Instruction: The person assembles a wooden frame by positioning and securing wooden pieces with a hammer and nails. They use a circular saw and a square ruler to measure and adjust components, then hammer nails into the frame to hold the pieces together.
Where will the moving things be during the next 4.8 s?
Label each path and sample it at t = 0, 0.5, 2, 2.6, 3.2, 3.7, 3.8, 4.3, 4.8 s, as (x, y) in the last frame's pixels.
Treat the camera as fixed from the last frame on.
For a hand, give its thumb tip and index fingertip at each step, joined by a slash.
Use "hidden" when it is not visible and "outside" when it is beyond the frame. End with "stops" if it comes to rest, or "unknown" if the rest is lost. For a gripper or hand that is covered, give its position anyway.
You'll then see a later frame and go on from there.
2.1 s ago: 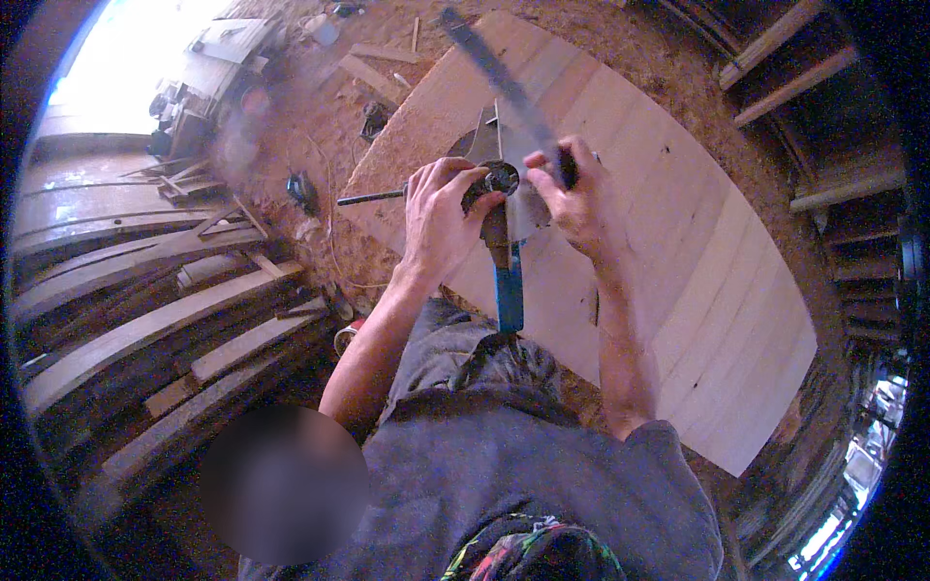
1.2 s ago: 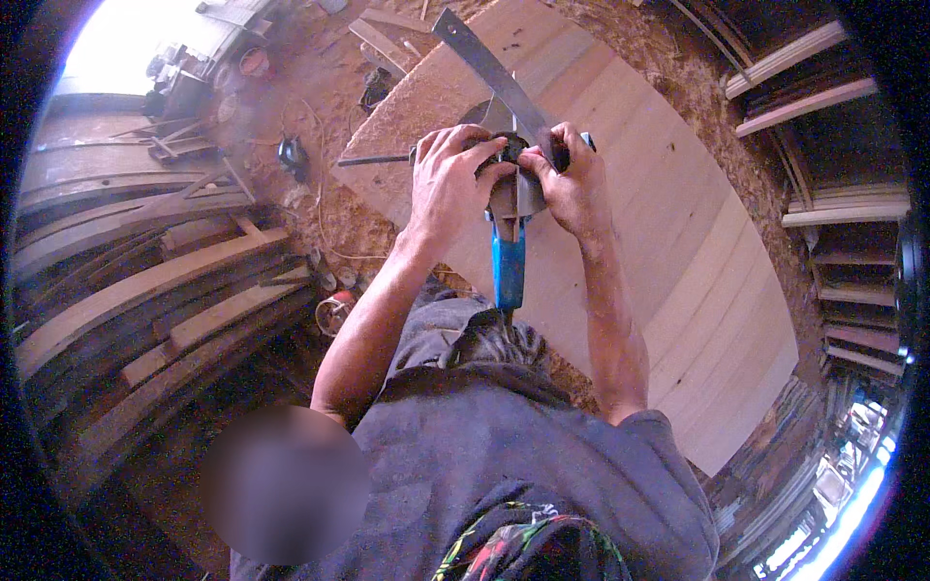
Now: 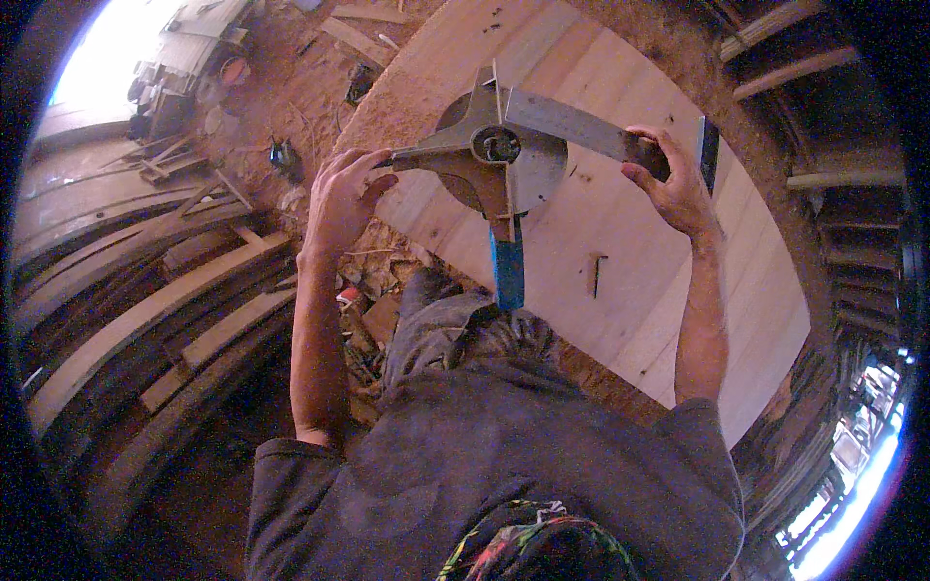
blue power router with round metal base and guide fence: (497, 171) (500, 168) (486, 181) (479, 181) (463, 182) (462, 182) (469, 184) (511, 186) (528, 201)
steel square ruler with black handle: (610, 139) (628, 135) (631, 201) stops
left hand: (391, 179)/(383, 152) (382, 175)/(366, 159) (489, 137)/(463, 127) (469, 141)/(456, 128) (451, 135)/(439, 130) (453, 135)/(443, 130) (456, 137)/(443, 131) (499, 142)/(472, 136) (476, 203)/(473, 179)
right hand: (621, 166)/(631, 130) (621, 157)/(636, 139) (533, 128)/(525, 118) (537, 201)/(544, 171) (476, 223)/(529, 173) (478, 226)/(529, 188) (484, 233)/(526, 204) (440, 294)/(453, 268) (497, 294)/(506, 298)

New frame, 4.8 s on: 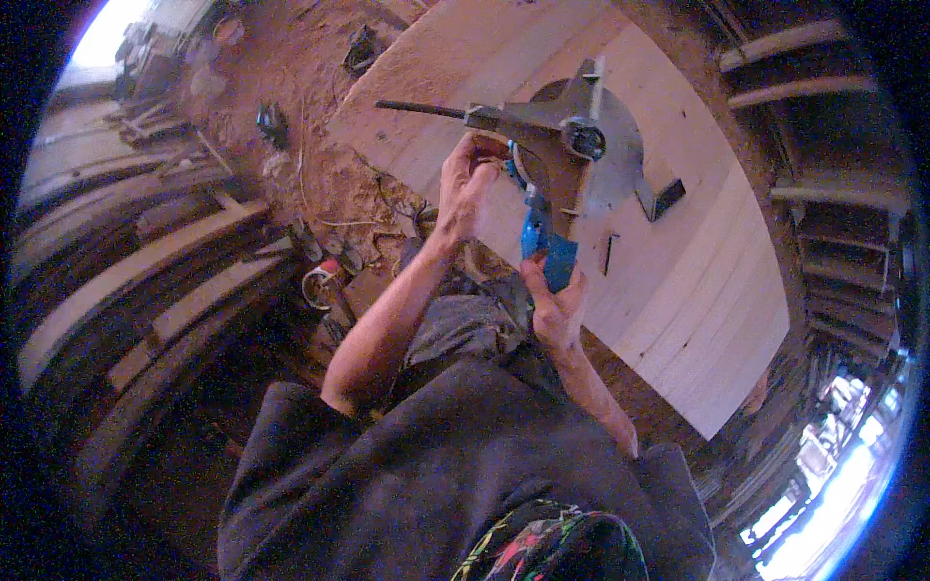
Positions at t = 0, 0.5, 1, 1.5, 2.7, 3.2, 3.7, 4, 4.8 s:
blue power router with round metal base and guide fence: (567, 170) (581, 171) (581, 167) (579, 175) (578, 179) stops
left hand: (512, 166)/(508, 141) (537, 194)/(549, 147) (514, 147)/(533, 139) (504, 176)/(521, 159) (531, 207)/(530, 153) (528, 212)/(530, 160) (524, 187)/(534, 163) (528, 118)/(541, 117) (532, 203)/(555, 136)
right hand: (524, 264)/(532, 270) (554, 264)/(561, 274) (560, 270)/(568, 272) (562, 270)/(569, 279) (556, 286)/(564, 291) (566, 285)/(574, 292) (572, 285)/(578, 287) (572, 284)/(578, 284) (573, 292)/(581, 292)

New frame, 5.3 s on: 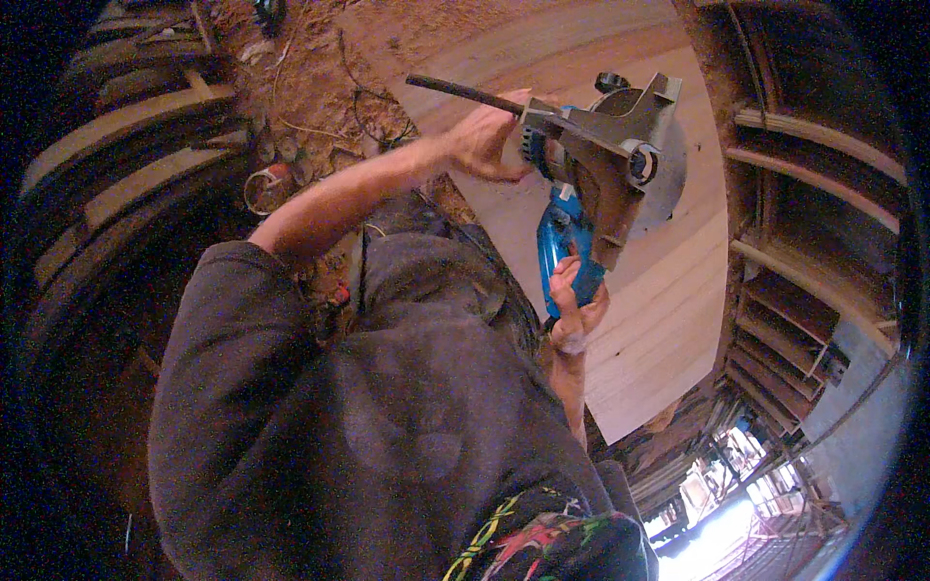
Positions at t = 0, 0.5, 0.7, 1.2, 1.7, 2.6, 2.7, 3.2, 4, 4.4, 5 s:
blue power router with round metal base and guide fence: (600, 177) (599, 177) (601, 179) (601, 180) (603, 185) (601, 179) (605, 177) (598, 175) (579, 163) (591, 173) (592, 171)
left hand: (524, 172)/(551, 114) (555, 189)/(563, 118) (537, 181)/(574, 116) (560, 189)/(558, 122) (527, 173)/(539, 148) (502, 169)/(507, 163) (514, 164)/(519, 144) (529, 167)/(528, 129) (512, 144)/(524, 117) (469, 139)/(475, 129) (599, 174)/(627, 145)
right hand: (556, 279)/(561, 283) (556, 280)/(561, 285) (556, 281)/(561, 287) (557, 278)/(560, 286) (552, 282)/(563, 273) (548, 270)/(551, 273) (548, 268)/(550, 273) (527, 266)/(534, 262) (523, 268)/(528, 259) (555, 268)/(557, 253) (633, 177)/(638, 168)

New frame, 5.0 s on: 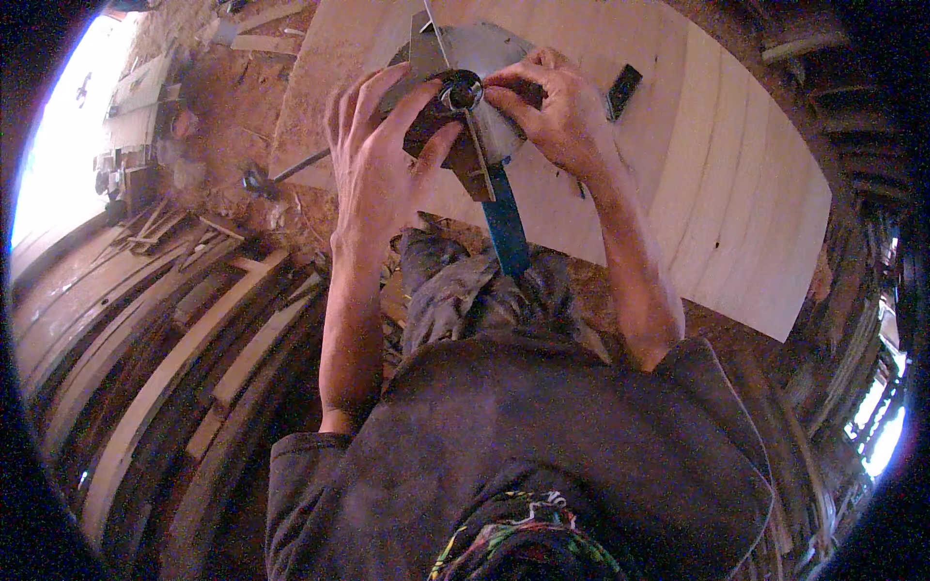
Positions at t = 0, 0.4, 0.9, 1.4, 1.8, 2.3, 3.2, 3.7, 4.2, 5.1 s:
blue power router with round metal base and guide fence: (468, 123) (463, 126) (464, 127) (454, 141) (455, 140) (457, 132) (456, 128) stops
steel square ruler with black handle: (620, 94) (620, 94) (620, 94) (620, 94) (620, 94) (569, 56) (566, 70) (567, 67) (569, 81) (561, 88)
left hand: (447, 128)/(431, 86) (441, 127)/(431, 90) (438, 126)/(429, 90) (425, 154)/(426, 108) (432, 145)/(429, 107) (430, 132)/(432, 95) (426, 126)/(433, 89) (420, 128)/(427, 94) (410, 117)/(423, 91) (423, 114)/(437, 81)
right hand: (491, 93)/(494, 81) (479, 98)/(486, 86) (477, 96)/(486, 81) (579, 116)/(578, 108) (572, 79)/(586, 58) (555, 80)/(565, 58) (550, 72)/(563, 54) (547, 73)/(562, 54) (548, 72)/(566, 51) (548, 65)/(566, 49)

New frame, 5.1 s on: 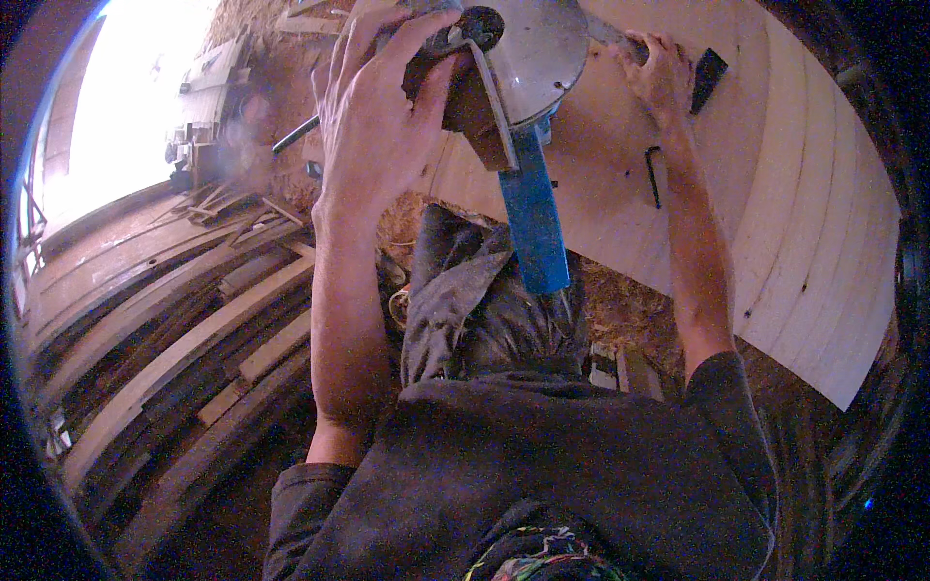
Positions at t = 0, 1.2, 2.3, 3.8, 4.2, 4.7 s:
blue power router with round metal base and guide fence: (491, 81) (486, 76) (467, 66) (441, 66) stops
steel square ruler with black handle: (622, 44) (620, 44) (632, 39) outside outside (628, 6)
left hand: (440, 62)/(453, 21) (441, 73)/(442, 32) (440, 84)/(427, 28) (427, 79)/(417, 27) (428, 77)/(412, 36) (426, 76)/(404, 23)
right hand: (616, 48)/(635, 32) (618, 53)/(634, 36) (623, 49)/(641, 33) (646, 39)/outside (643, 40)/outside (656, 45)/outside

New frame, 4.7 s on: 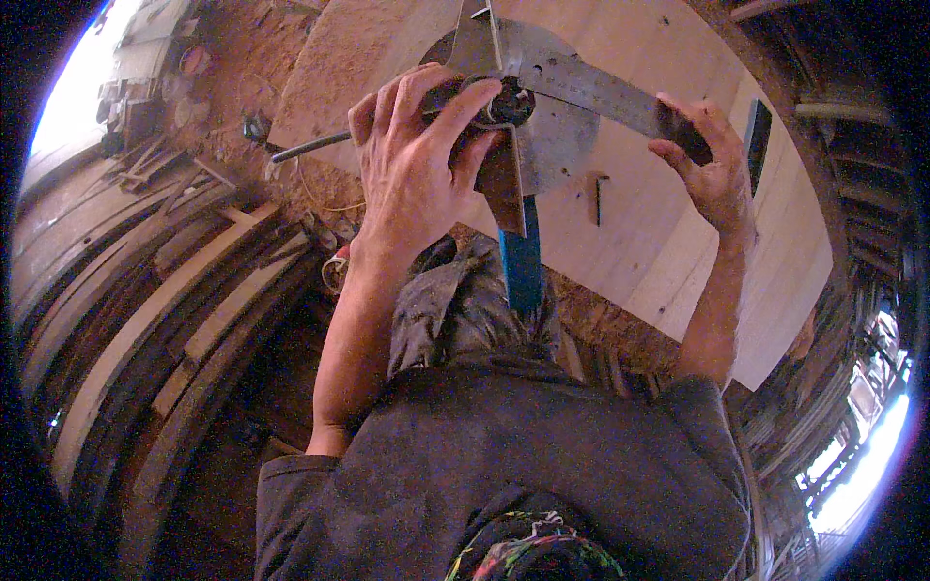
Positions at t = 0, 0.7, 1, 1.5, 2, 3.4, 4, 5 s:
steel square ruler with black handle: (644, 112) (642, 94) (639, 84) stops
left hand: (486, 136)/(487, 92) (487, 133)/(487, 93) (487, 133)/(487, 94) (491, 133)/(488, 94) (492, 133)/(488, 94) (491, 130)/(484, 86) (345, 139)/(344, 123) (366, 143)/(360, 106)
right hand: (651, 145)/(662, 99) (656, 128)/(654, 77) (659, 117)/(650, 65) stops

